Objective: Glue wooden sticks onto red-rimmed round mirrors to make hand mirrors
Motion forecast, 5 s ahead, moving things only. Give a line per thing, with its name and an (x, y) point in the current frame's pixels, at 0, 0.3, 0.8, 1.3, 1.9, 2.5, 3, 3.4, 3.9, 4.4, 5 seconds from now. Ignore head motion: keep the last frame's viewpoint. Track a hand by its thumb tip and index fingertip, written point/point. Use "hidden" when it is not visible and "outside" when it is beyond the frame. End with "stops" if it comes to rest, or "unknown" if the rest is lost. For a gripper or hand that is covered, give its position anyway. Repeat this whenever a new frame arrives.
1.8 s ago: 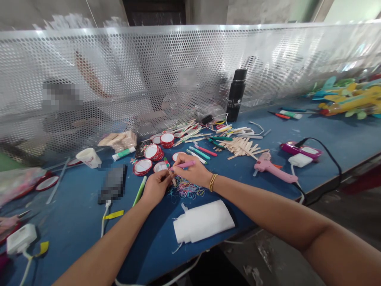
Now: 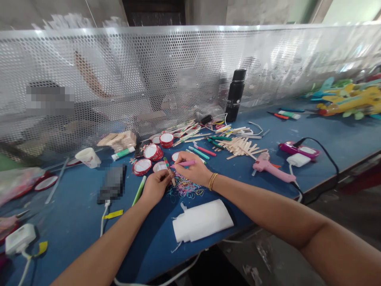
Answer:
pink marker pen: (184, 164) (183, 165) (183, 164) (182, 165) (182, 164) (182, 164) (183, 164) (183, 164) (182, 164) (191, 147) (191, 155)
wooden stick with colored stripes: (170, 172) (170, 171) (169, 172) (169, 172) (169, 172) (169, 172) (169, 172) (169, 172) (169, 172) (163, 169) (164, 171)
left hand: (175, 175)/(172, 182) (176, 174)/(171, 182) (176, 174)/(172, 183) (175, 173)/(171, 183) (175, 173)/(170, 183) (175, 173)/(169, 183) (174, 173)/(170, 184) (174, 173)/(170, 184) (174, 173)/(171, 183) (168, 169)/(170, 172) (169, 170)/(170, 169)
right hand: (175, 166)/(177, 168) (174, 166)/(177, 169) (175, 166)/(178, 168) (174, 166)/(177, 169) (173, 166)/(176, 169) (173, 166)/(176, 168) (173, 167)/(177, 169) (174, 167)/(177, 169) (174, 167)/(177, 169) (185, 150)/(180, 146) (194, 163)/(187, 160)

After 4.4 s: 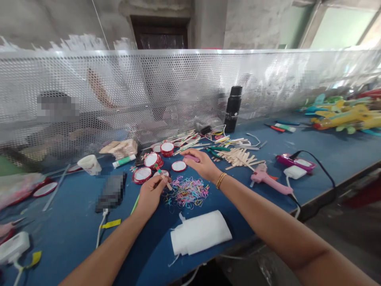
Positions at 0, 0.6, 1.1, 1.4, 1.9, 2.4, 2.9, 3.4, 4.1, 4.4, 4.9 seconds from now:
pink marker pen: (192, 157) (191, 165) (194, 164) (199, 153) (204, 153) (201, 156) (196, 156) (202, 157) stops
left hand: (169, 178)/(170, 181) (170, 179)/(171, 178) (172, 181)/(173, 182) (172, 180)/(172, 182) (173, 181)/(173, 183) (173, 183)/(174, 187) (174, 184)/(175, 186) (172, 181)/(170, 183) (167, 178)/(169, 179) stops
right hand: (186, 160)/(181, 156) (194, 173)/(188, 169) (196, 173)/(193, 166) (202, 155)/(202, 154) (207, 154)/(205, 153) (207, 156)/(206, 157) (201, 155)/(201, 155) (171, 176)/(170, 179) (166, 188)/(173, 192) (167, 191)/(173, 192) (169, 185)/(175, 190)

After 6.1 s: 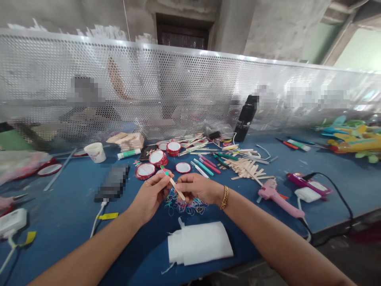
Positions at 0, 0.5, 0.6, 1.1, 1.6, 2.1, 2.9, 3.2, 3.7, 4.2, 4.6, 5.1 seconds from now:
wooden stick with colored stripes: (173, 183) (175, 179) (174, 181) (175, 184) (176, 184) (177, 186) (180, 192) stops
light pink hot glue gun: (276, 197) (276, 197) (276, 197) (273, 192) (256, 191) (228, 208) (211, 223) stops
left hand: (171, 177)/(171, 176) (173, 175)/(173, 173) (173, 176)/(173, 173) (175, 180)/(175, 176) (175, 180)/(174, 177) (175, 182)/(173, 178) (177, 189)/(178, 187) stops
right hand: (176, 186)/(181, 190) (240, 176)/(238, 177) (268, 184)/(268, 183) (275, 196)/(275, 191) (245, 196)/(240, 187) (234, 206)/(216, 202) (222, 223)/(204, 227) (220, 223)/(204, 228) (219, 224)/(204, 229) (220, 223)/(206, 230) stops

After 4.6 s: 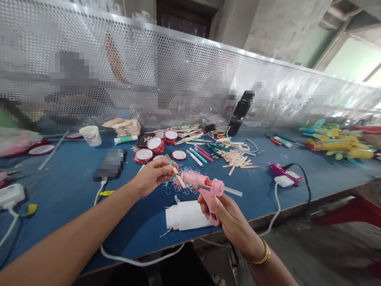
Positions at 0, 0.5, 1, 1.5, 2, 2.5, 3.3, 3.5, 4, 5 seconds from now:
light pink hot glue gun: (207, 190) (208, 190) (208, 193) (208, 193) (210, 194) (211, 195) (216, 193) (210, 191) (208, 190) (209, 195)
right hand: (211, 196)/(200, 204) (212, 195)/(200, 203) (211, 198)/(200, 206) (211, 200)/(201, 207) (213, 200)/(203, 208) (214, 202)/(204, 210) (218, 200)/(207, 208) (214, 198)/(203, 207) (210, 197)/(201, 207) (212, 201)/(204, 211)

